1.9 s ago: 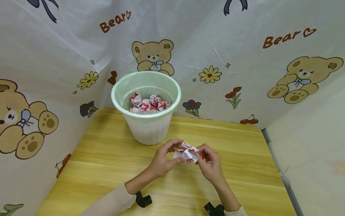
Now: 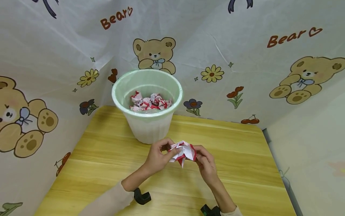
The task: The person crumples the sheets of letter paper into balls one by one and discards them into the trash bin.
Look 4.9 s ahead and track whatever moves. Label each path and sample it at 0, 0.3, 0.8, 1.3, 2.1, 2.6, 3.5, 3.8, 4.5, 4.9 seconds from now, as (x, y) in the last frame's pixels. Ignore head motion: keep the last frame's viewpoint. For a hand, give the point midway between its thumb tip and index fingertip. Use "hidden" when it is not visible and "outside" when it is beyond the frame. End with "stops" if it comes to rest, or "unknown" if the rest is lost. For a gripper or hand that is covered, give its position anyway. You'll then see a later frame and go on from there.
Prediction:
crumpled red and white letter paper: (183, 152) (183, 154) (182, 156) (182, 157) (183, 156) (186, 155) (184, 161) (185, 160) (182, 154) (183, 155)
left hand: (180, 151) (180, 151) (181, 153) (183, 156) (183, 156) (181, 152) (185, 159) (188, 158) (184, 150) (185, 151)
right hand: (194, 153) (192, 155) (194, 159) (192, 162) (187, 156) (193, 154) (191, 161) (191, 161) (189, 154) (188, 155)

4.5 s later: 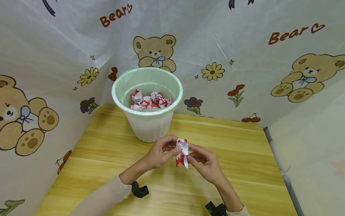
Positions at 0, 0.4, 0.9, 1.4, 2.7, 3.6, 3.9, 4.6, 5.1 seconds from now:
crumpled red and white letter paper: (182, 152) (183, 154) (184, 156) (193, 171) (182, 157) (184, 152) (183, 155) (184, 165) (181, 159)
left hand: (184, 149) (185, 150) (186, 152) (195, 166) (181, 158) (186, 155) (184, 157) (183, 168) (179, 162)
right hand: (189, 153) (188, 153) (188, 156) (186, 160) (185, 160) (189, 158) (188, 158) (190, 169) (186, 162)

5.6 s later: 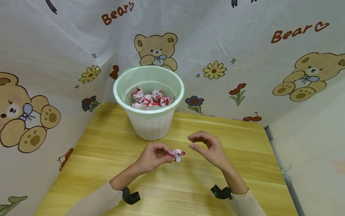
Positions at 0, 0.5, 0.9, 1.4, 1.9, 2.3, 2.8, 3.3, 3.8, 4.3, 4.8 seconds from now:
crumpled red and white letter paper: (177, 155) (174, 155) (173, 155) (173, 156) (172, 156) (169, 152) (164, 148) (151, 139) (144, 125) (142, 106) (139, 88)
left hand: (175, 158) (172, 158) (171, 158) (173, 160) (171, 159) (168, 156) (162, 151) (149, 143) (142, 129) (141, 112) (138, 92)
right hand: (193, 143) (193, 117) (189, 105) (185, 86) (179, 86) stops

